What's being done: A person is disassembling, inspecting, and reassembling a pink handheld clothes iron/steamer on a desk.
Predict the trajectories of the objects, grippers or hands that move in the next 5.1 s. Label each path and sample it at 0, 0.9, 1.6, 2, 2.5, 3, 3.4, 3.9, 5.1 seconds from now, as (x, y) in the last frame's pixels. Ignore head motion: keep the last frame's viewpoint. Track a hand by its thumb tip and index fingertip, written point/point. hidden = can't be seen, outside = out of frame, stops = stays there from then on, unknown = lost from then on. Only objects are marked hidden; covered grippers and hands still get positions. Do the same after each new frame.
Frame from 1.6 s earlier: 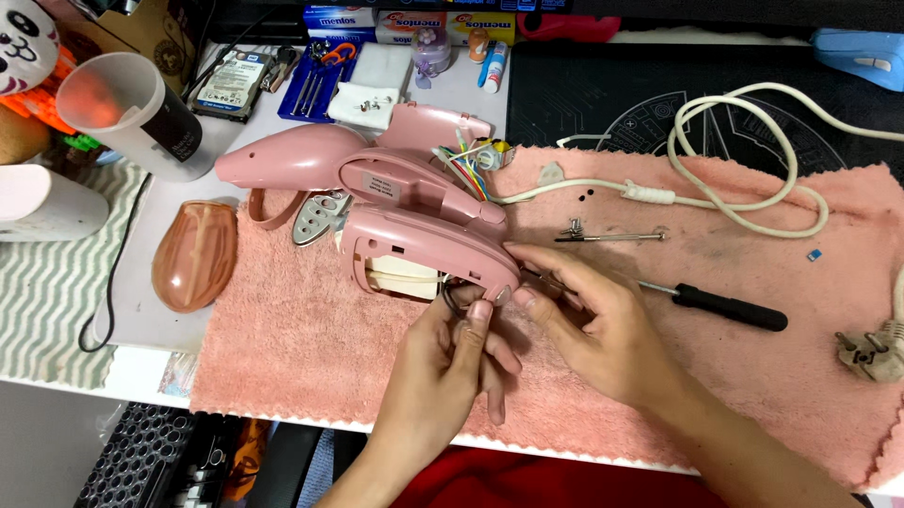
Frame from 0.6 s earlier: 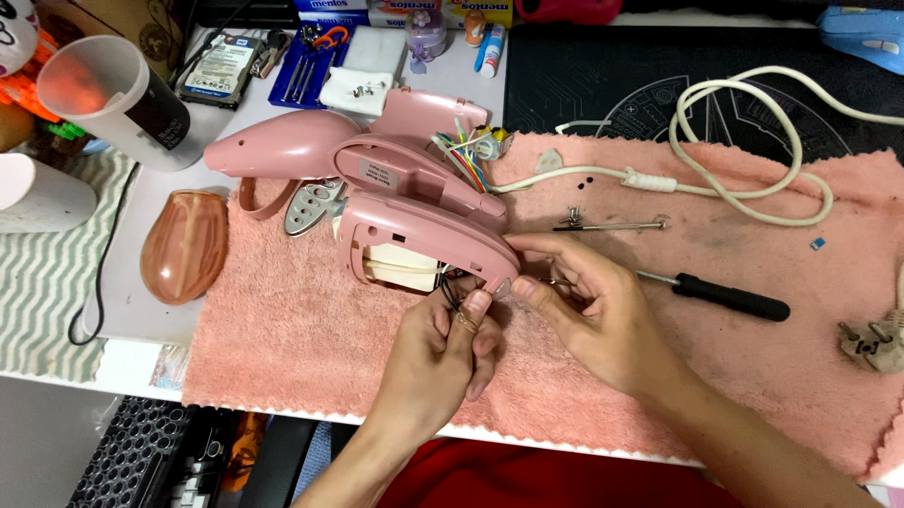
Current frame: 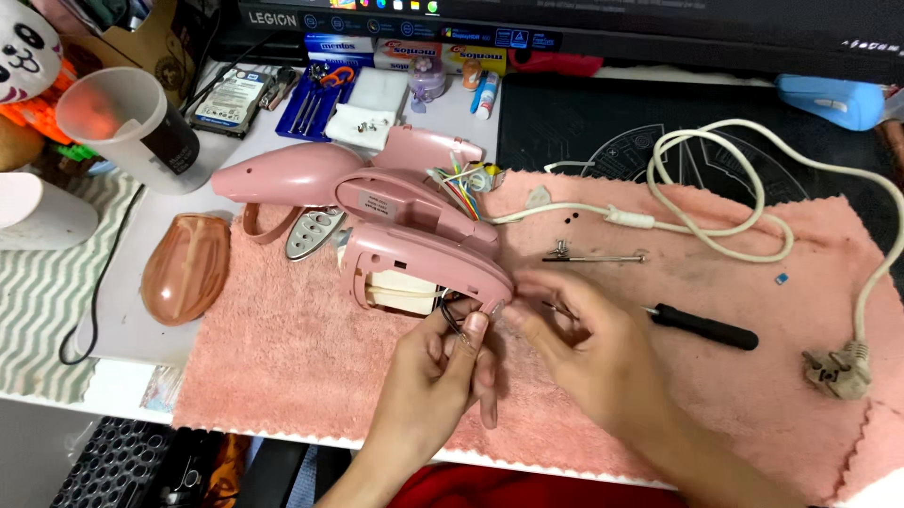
thin silver precision screwdriver: (562, 313) (509, 331) (525, 329) (532, 331) (538, 323) (544, 330) (543, 315) (602, 336) (505, 300)
left hand: (485, 321)/(503, 316) (484, 322)/(503, 311) (472, 313)/(485, 314) (457, 312)/(489, 317) (473, 308)/(484, 317) (483, 311)/(496, 321) (481, 312)/(498, 315) (478, 316)/(498, 298) (469, 320)/(499, 309)
right hand: (511, 318)/(515, 285) (487, 320)/(500, 313) (521, 352)/(511, 292) (520, 337)/(508, 307) (530, 320)/(516, 301) (530, 330)/(515, 310) (528, 319)/(516, 313) (583, 340)/(570, 329) (500, 303)/(487, 296)

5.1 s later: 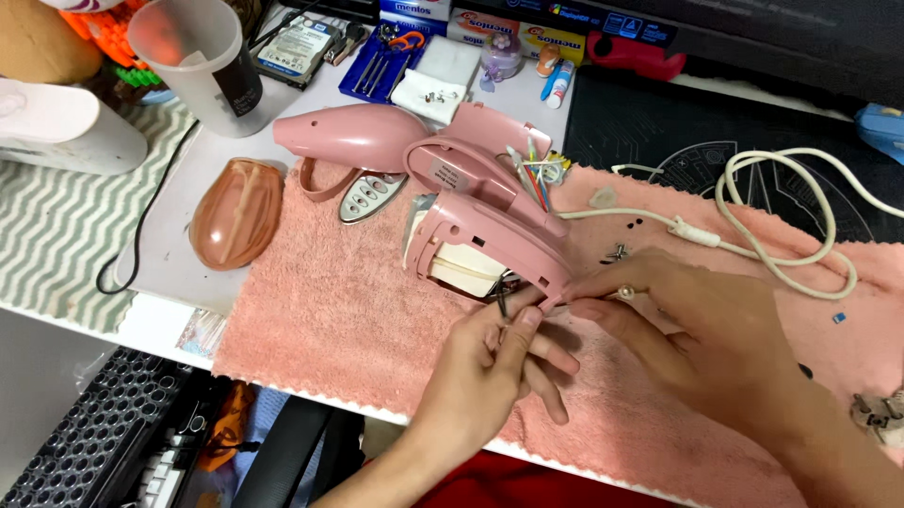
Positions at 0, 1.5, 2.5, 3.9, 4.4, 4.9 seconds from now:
pink handheld steam iron body: (483, 226) (495, 229) (513, 220) (532, 217) (536, 213) (535, 210)
thin silver precision screwdriver: (593, 299) (584, 329) (593, 294) (628, 332) (634, 324) (642, 329)
left hand: (536, 313)/(563, 306) (569, 331)/(535, 335) (526, 338)/(550, 331) (529, 331)/(546, 335) (539, 327)/(549, 331) (542, 324)/(548, 327)
right hand: (588, 301)/(573, 291) (612, 343)/(575, 335) (590, 292)/(613, 309) (643, 348)/(623, 341) (636, 317)/(638, 319) (646, 315)/(635, 323)

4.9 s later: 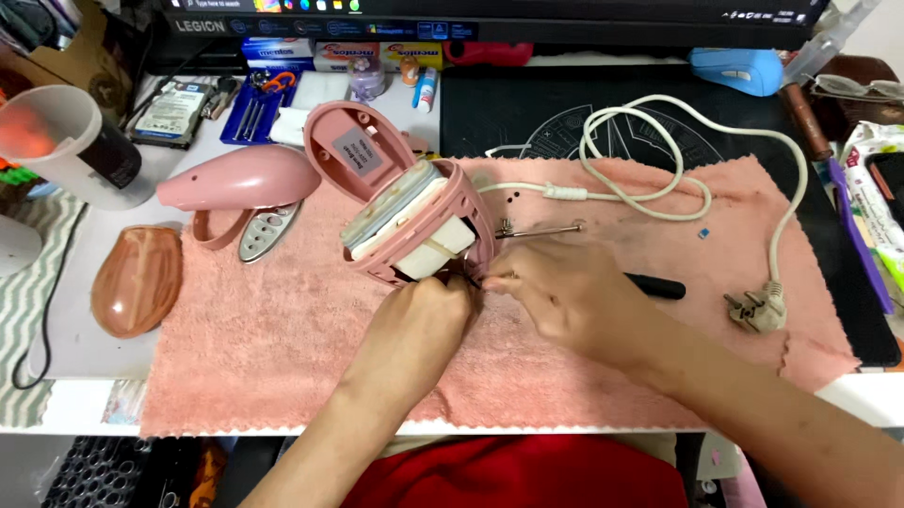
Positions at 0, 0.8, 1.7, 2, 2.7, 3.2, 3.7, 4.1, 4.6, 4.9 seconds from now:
pink handheld steam iron body: (410, 207) (406, 205) (370, 244) (363, 253) (351, 250) stops
thin silver precision screwdriver: (492, 285) (511, 282) (484, 297) (498, 278) (467, 236) (445, 246) (454, 254) stops
left hand: (442, 308)/(451, 309) (447, 304)/(449, 305) (447, 302)/(442, 294) (445, 296)/(450, 295) (435, 293)/(445, 292) (433, 295)/(438, 309) (438, 296)/(435, 295) (421, 282)/(453, 325) (415, 283)/(443, 316) (403, 312)/(433, 301)
right hand: (491, 272)/(486, 282) (506, 280)/(494, 288) (473, 293)/(465, 297) (488, 277)/(484, 275) (436, 244)/(414, 225) (431, 245)/(401, 221) (431, 252)/(410, 228) (435, 255)/(413, 231) (435, 260)/(412, 234) (439, 261)/(418, 236)

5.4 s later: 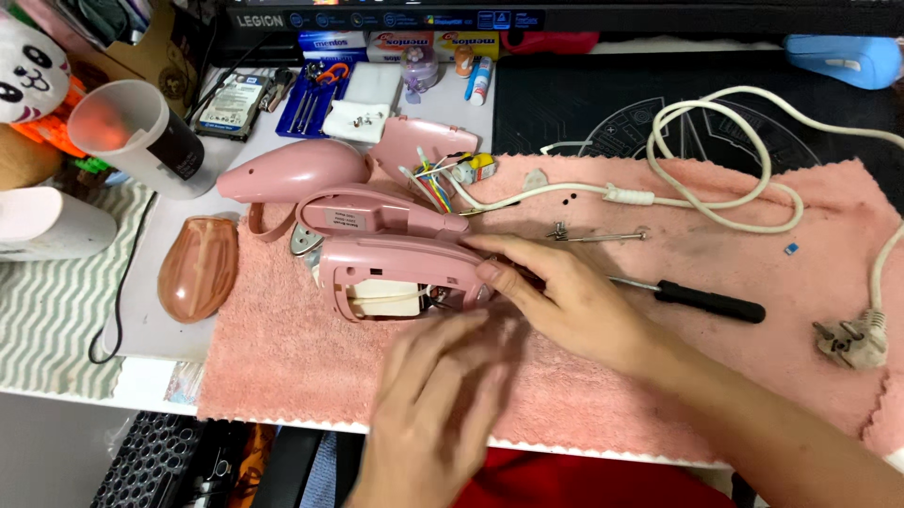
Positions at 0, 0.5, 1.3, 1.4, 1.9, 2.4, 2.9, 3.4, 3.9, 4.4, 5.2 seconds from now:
thin silver precision screwdriver: (508, 265) (515, 266) (519, 275) (519, 276) (515, 272) (512, 270) (506, 268) (518, 288) (513, 288) (496, 296) (517, 294)
left hand: (494, 369)/(494, 349) (487, 337)/(457, 292) (481, 307)/(479, 336) (477, 304)/(492, 326) (485, 312)/(495, 293) (482, 314)/(485, 308) (476, 308)/(481, 300) (474, 309)/(477, 297) (474, 313)/(476, 299) (465, 319)/(465, 326) (470, 314)/(475, 297)
right hand: (483, 270)/(463, 239) (489, 267)/(467, 238) (497, 272)/(466, 238) (498, 274)/(466, 239) (495, 273)/(463, 236) (488, 272)/(462, 239) (480, 260)/(452, 232) (485, 297)/(518, 327) (489, 308)/(500, 315) (487, 307)/(494, 314) (491, 299)/(499, 315)

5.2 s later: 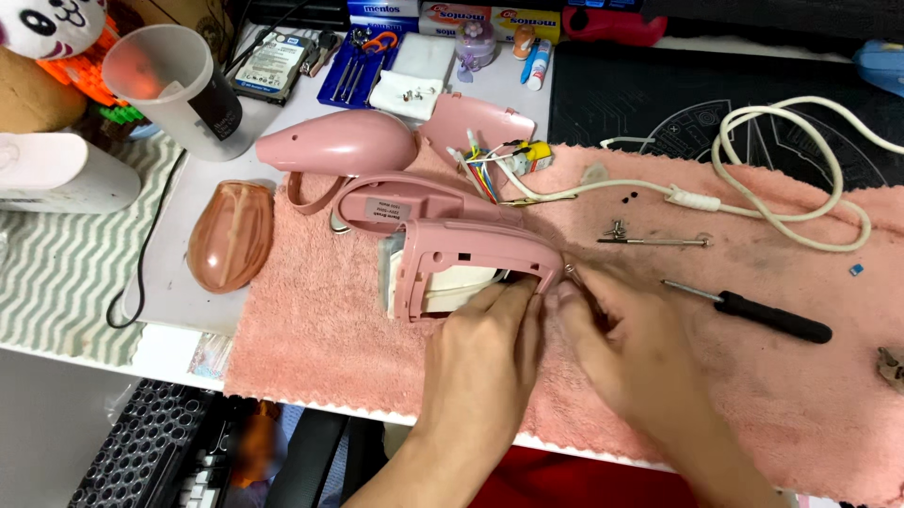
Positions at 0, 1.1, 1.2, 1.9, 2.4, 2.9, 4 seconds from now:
pink handheld steam iron body: (459, 246) (455, 248) (454, 247) (458, 245) (457, 245) (460, 244) (432, 221)
thin silver precision screwdriver: (589, 292) (594, 292) (594, 293) (598, 297) (599, 299) (600, 296) (521, 238)
left hand: (537, 308)/(539, 291) (532, 302)/(537, 302) (531, 300)/(534, 310) (530, 302)/(542, 324) (527, 305)/(530, 336) (532, 303)/(541, 336) (490, 305)/(448, 317)
right hand: (561, 294)/(567, 312) (566, 289)/(589, 326) (566, 289)/(599, 326) (568, 290)/(577, 319) (563, 290)/(591, 321) (567, 290)/(560, 299) (475, 252)/(462, 198)

